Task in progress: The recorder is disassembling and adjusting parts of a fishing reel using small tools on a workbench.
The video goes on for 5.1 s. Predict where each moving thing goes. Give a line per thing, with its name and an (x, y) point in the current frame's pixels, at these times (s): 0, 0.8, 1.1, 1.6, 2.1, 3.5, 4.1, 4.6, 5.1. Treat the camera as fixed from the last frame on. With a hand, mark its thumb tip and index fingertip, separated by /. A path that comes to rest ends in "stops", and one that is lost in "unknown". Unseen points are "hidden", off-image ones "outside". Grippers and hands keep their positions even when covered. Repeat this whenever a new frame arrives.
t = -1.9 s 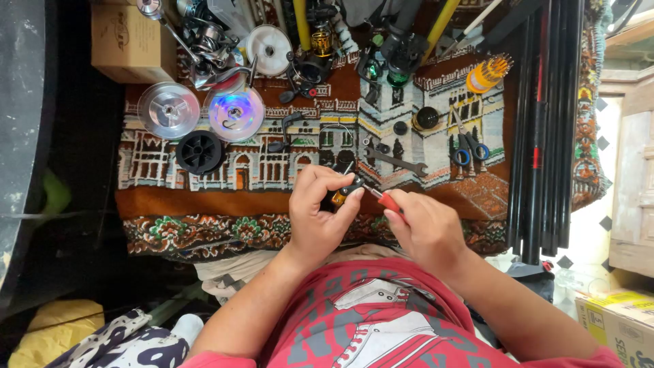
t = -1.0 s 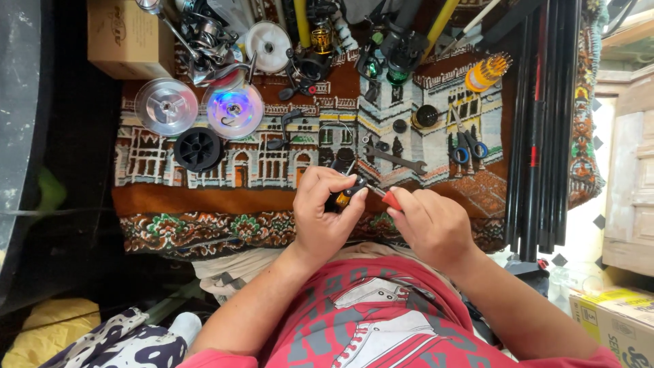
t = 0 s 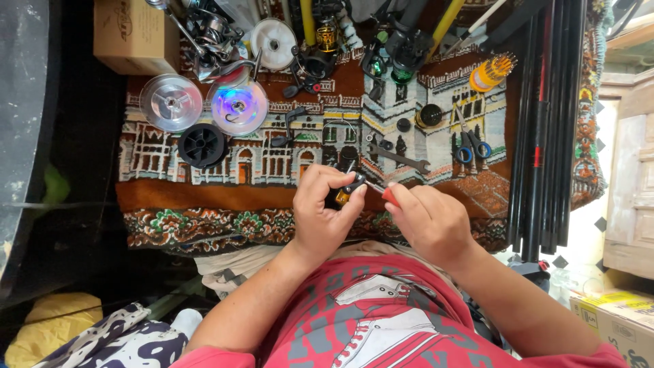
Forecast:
black and gold fishing reel body: (344, 190) (361, 188) (363, 188) (370, 190) (371, 182) (364, 176) (361, 178) (335, 179) (342, 184)
red-handled screwdriver: (390, 196) (411, 193) (419, 185) (402, 178) (393, 167) (387, 175) (380, 172) (393, 195) (395, 196)
left hand: (365, 185)/(355, 177) (383, 192)/(372, 168) (383, 193)/(374, 171) (391, 196)/(383, 167) (372, 175)/(372, 163) (364, 178)/(369, 167) (363, 174)/(369, 174) (343, 175)/(349, 173) (353, 181)/(359, 181)
right hand: (391, 199)/(390, 180) (402, 195)/(398, 186) (402, 190)/(406, 183) (389, 186)/(387, 180) (381, 171)/(380, 171) (372, 175)/(373, 179) (367, 177)/(364, 179) (390, 201)/(392, 183) (392, 202)/(395, 183)

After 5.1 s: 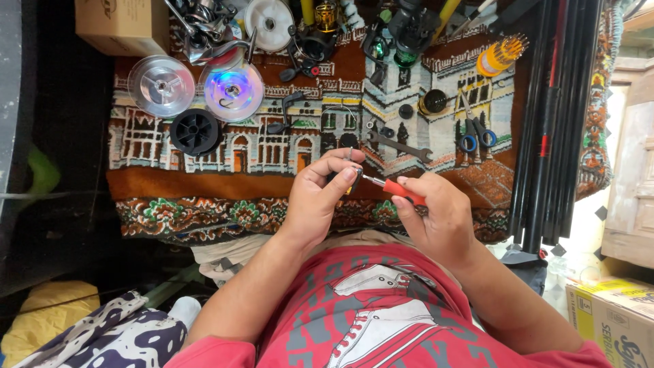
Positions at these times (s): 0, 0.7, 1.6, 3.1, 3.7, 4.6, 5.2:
black and gold fishing reel body: (343, 176) (352, 181) (352, 177) (356, 177) (358, 183) (364, 187) (370, 188)
red-handled screwdriver: (398, 189) (399, 192) (406, 192) (405, 187) (413, 197) (422, 204) (407, 198)
left hand: (355, 173)/(361, 173) (362, 176)/(365, 178) (377, 181)/(375, 175) (373, 177)/(377, 173) (381, 187)/(382, 180) (389, 190)/(390, 185) (397, 193)/(396, 186)
right hand: (395, 195)/(398, 176) (402, 199)/(403, 180) (412, 184)/(402, 200) (412, 189)/(404, 169) (418, 198)/(402, 191) (406, 217)/(400, 202) (418, 201)/(403, 211)

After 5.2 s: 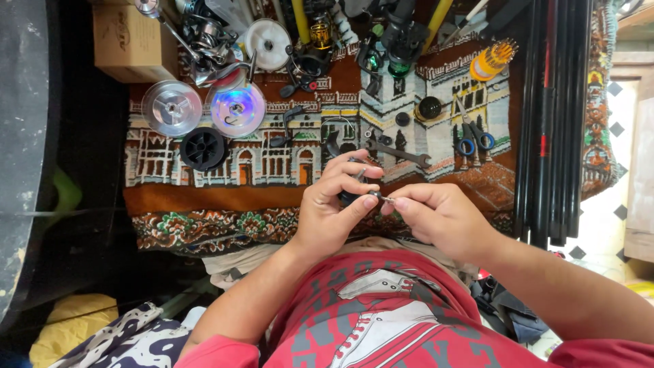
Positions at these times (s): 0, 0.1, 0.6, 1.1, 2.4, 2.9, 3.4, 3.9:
red-handled screwdriver: (393, 201) (395, 206) (414, 205) (406, 147) stops
left hand: (379, 196)/(379, 190) (380, 201)/(379, 194) (387, 211)/(382, 190) (382, 204)/(382, 188) (372, 221)/(368, 202) (369, 213)/(363, 199) (364, 209)/(359, 196) (363, 207)/(359, 194)
right hand: (403, 203)/(390, 214) (401, 201)/(392, 218) (411, 195)/(388, 197) (405, 153)/(403, 138) (387, 201)/(379, 202) (382, 201)/(374, 202) (381, 196)/(370, 196) (378, 193)/(369, 190)

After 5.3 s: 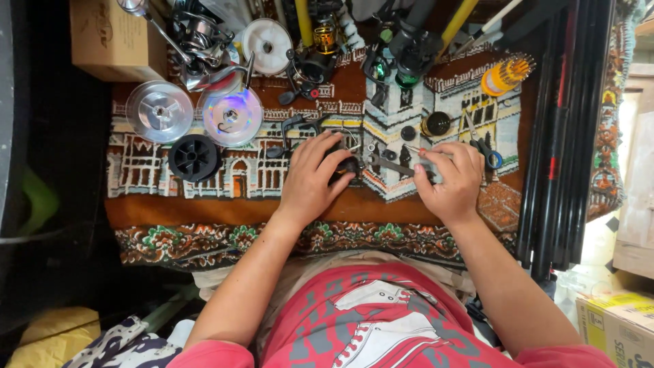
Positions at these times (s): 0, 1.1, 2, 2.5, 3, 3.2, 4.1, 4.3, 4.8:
curved silver bail wire: (353, 134) (353, 134) (353, 134) (353, 134) (353, 134) (353, 134) (339, 138) (344, 135) (354, 120)
left hand: (354, 172)/(351, 150) (357, 175)/(341, 142) (355, 173)/(336, 142) (357, 172)/(336, 139) (360, 174)/(340, 141) (359, 174)/(340, 142) (365, 182)/(338, 154) (363, 180)/(334, 156) (361, 176)/(332, 151)
right hand: (414, 162)/(421, 154) (417, 164)/(424, 158) (407, 163)/(416, 157) (396, 140)/(397, 135) (388, 145)/(384, 142) (386, 157)/(381, 153) (344, 139)/(348, 136) (346, 132)/(356, 130) (360, 115)/(360, 111)

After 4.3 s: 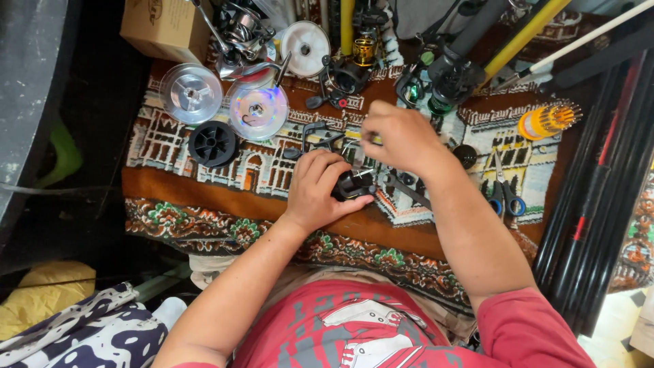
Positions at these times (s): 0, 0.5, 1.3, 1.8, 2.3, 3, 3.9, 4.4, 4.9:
curved silver bail wire: (362, 146) (375, 134) (365, 135) (366, 137) (380, 135) (370, 150) (375, 154) (357, 155) (352, 158)
left hand: (373, 195)/(349, 166) (372, 191)/(348, 161) (373, 199)/(349, 162) (372, 196)/(350, 157) (371, 193)/(341, 151) (363, 186)/(346, 154) (359, 183)/(346, 154) (357, 183)/(350, 158) (358, 186)/(351, 159)
right hand: (365, 144)/(375, 144) (381, 130)/(382, 126) (376, 126)/(367, 127) (378, 126)/(371, 129) (386, 126)/(375, 127) (374, 149)/(366, 136) (370, 139)/(362, 139) (366, 138)/(358, 149) (357, 145)/(353, 155)

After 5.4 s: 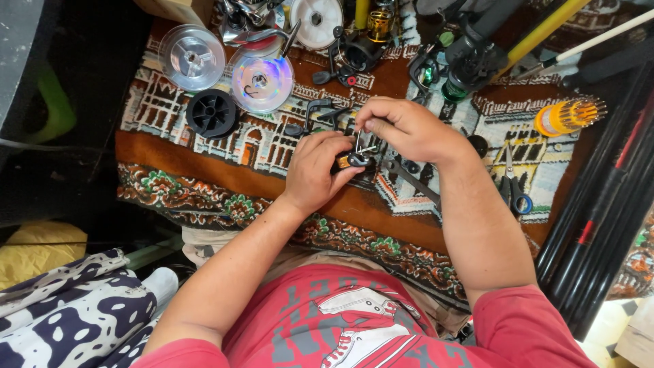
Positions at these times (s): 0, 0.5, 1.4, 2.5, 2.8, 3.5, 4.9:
black and gold fishing reel body: (353, 159) (352, 159) (352, 154) (354, 154) (354, 154) (359, 149) (363, 151)
curved silver bail wire: (359, 138) (357, 141) (380, 133) (385, 128) (398, 109) (372, 125) (370, 138)
left hand: (361, 167)/(352, 142) (345, 166)/(353, 142) (341, 137)/(352, 120) (344, 133)/(352, 117) (350, 135)/(354, 119) (355, 148)/(357, 139) (359, 150)/(362, 142)
right hand: (369, 121)/(360, 130) (368, 127)/(359, 131) (387, 123)/(387, 118) (388, 111)/(385, 107) (413, 110)/(386, 102) (393, 115)/(385, 112) (373, 133)/(378, 128)

